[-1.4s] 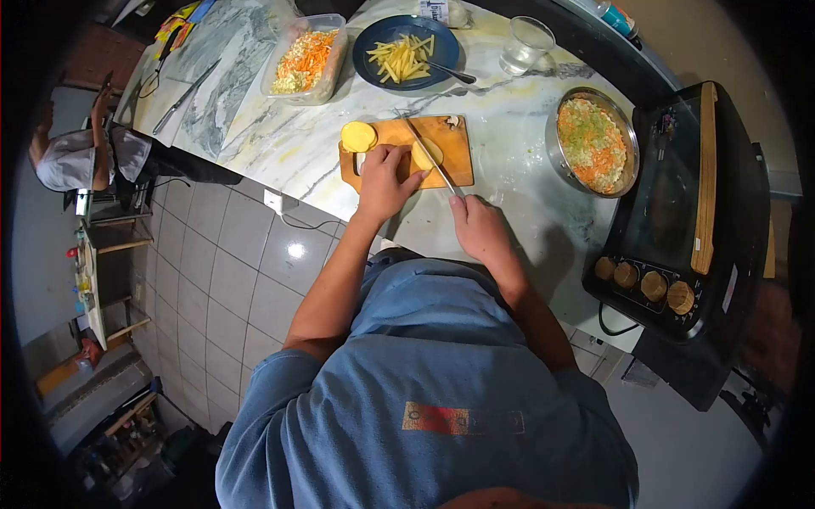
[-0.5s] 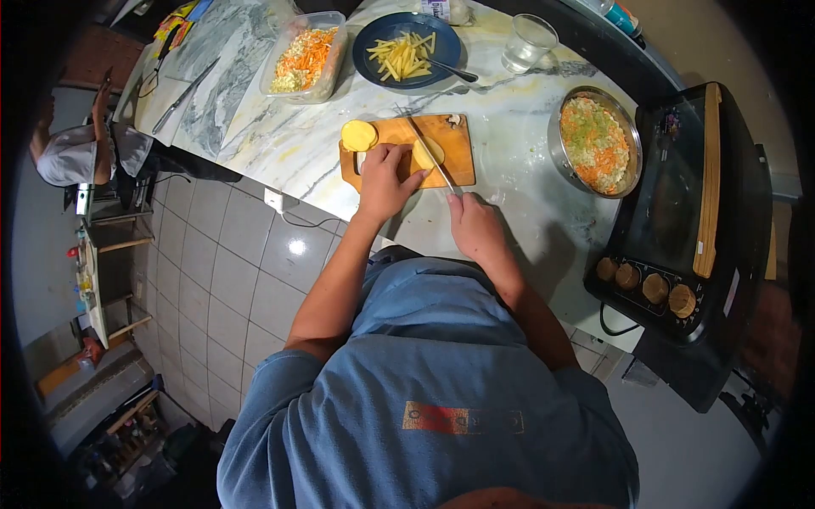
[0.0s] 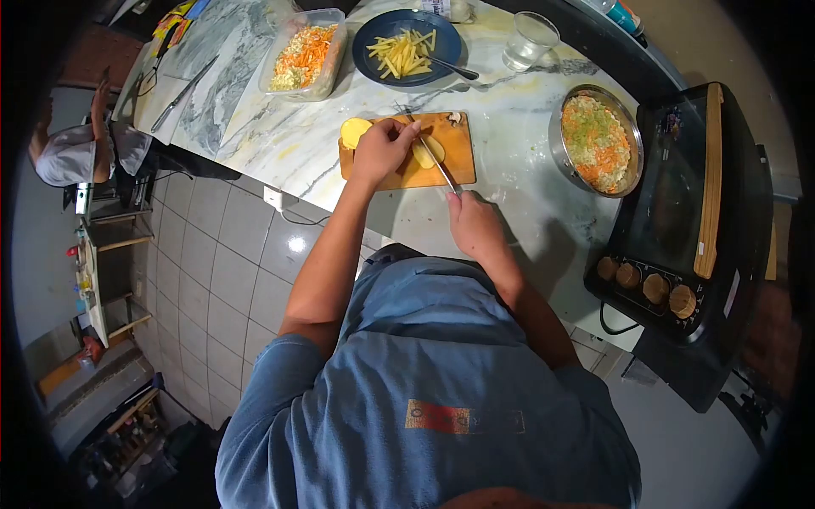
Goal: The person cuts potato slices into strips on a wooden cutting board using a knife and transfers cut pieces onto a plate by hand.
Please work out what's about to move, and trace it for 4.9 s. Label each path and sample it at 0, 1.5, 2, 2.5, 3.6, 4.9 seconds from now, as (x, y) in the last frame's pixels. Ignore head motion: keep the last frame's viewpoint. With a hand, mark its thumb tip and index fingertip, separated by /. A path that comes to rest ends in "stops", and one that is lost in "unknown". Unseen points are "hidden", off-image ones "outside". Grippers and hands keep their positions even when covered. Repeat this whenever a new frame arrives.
kitchen knife: (436, 158) (440, 165) (448, 173) (475, 171) (461, 162) (457, 159)
left hand: (418, 125)/(404, 141) (426, 164)/(413, 139) (432, 166)/(411, 138) (435, 167)/(436, 137) (438, 155)/(427, 147) (438, 153)/(430, 141)
right hand: (450, 195)/(460, 207) (450, 208)/(462, 217) (459, 212)/(470, 222) (485, 211)/(491, 222) (472, 205)/(479, 218) (465, 200)/(473, 213)

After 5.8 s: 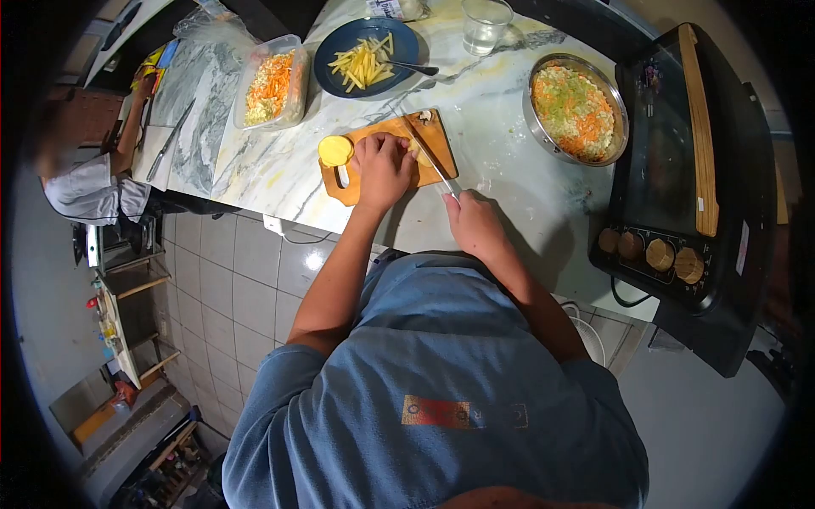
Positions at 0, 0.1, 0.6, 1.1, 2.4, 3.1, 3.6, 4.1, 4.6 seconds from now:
left hand: (414, 154)/(404, 145) (414, 155)/(404, 147) (407, 135)/(399, 142) (415, 126)/(404, 140) (408, 150)/(403, 142) (407, 155)/(402, 150) (407, 155)/(402, 149) (407, 154)/(402, 149) (410, 132)/(398, 138)

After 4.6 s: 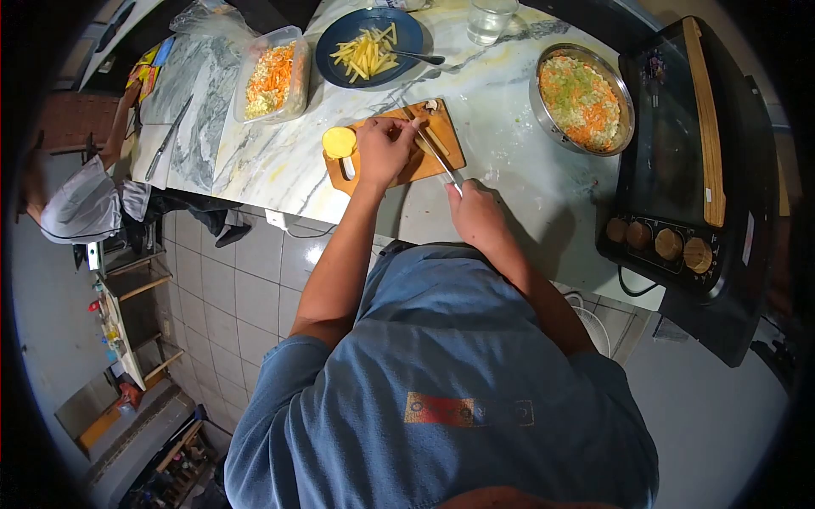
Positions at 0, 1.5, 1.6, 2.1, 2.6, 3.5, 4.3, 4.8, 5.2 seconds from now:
kitchen knife: (436, 149) (433, 147) (433, 146) (439, 148) (431, 148) (429, 149) (432, 148) (440, 155) (464, 149)
left hand: (417, 122)/(404, 128) (414, 134)/(404, 133) (416, 143)/(408, 139) (414, 142)/(408, 138) (410, 145)/(407, 143) (416, 130)/(405, 136) (413, 146)/(405, 139) (420, 155)/(416, 135) (417, 150)/(422, 126)
right hand: (450, 186)/(465, 198) (449, 185)/(465, 195) (448, 186)/(464, 194) (454, 184)/(468, 194) (444, 185)/(459, 195) (443, 187)/(459, 196) (448, 188)/(464, 196) (457, 194)/(472, 202) (472, 187)/(485, 196)

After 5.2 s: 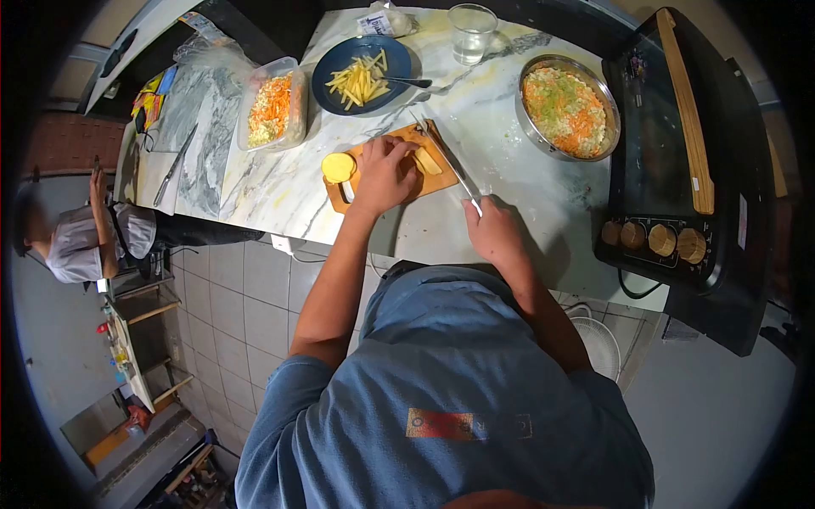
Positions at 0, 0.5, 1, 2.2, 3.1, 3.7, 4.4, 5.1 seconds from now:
kitchen knife: (456, 167) (464, 159) (464, 161) (456, 157) (463, 154) (456, 163) (434, 174) (428, 170)
potato slice: hidden hidden hidden (394, 170) (394, 170) (394, 170) (393, 172) (418, 170)
bunch of potato strips: (427, 160) (429, 160) (424, 160) (353, 81) (344, 54) (356, 75) hidden hidden
left hand: (411, 171)/(414, 148) (417, 173)/(421, 151) (421, 178)/(417, 158) (353, 89)/(346, 87) (341, 57)/(342, 61) (335, 83)/(331, 85) (393, 172)/(383, 173) (414, 168)/(404, 176)
right hand: (465, 203)/(479, 211) (477, 194)/(487, 203) (476, 193)/(486, 203) (469, 195)/(483, 204) (474, 192)/(485, 205) (469, 204)/(480, 215) (454, 212)/(467, 224) (448, 210)/(460, 219)

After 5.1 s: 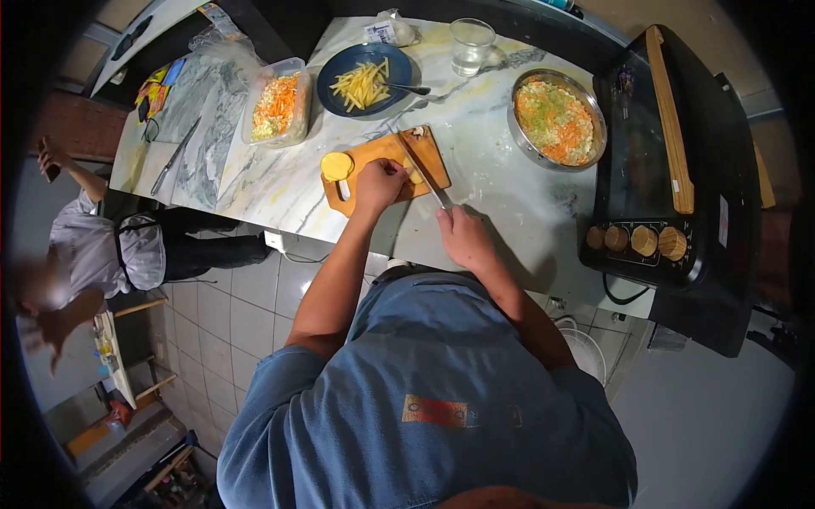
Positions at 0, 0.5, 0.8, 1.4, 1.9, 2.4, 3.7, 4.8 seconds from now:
left hand: (409, 170)/(399, 177) (409, 171)/(398, 176) (403, 157)/(398, 170) (410, 149)/(402, 165) (410, 148)/(402, 165) (409, 150)/(401, 166) (404, 167)/(397, 175) (400, 158)/(398, 175)

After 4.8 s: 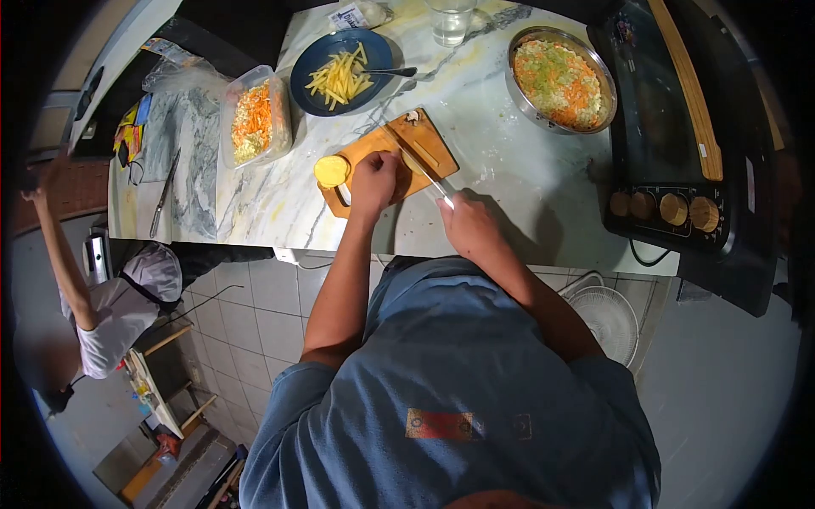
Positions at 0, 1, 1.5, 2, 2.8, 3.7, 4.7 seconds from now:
left hand: (397, 150)/(399, 169) (405, 143)/(400, 167) (402, 156)/(398, 174) (402, 163)/(398, 173) stops

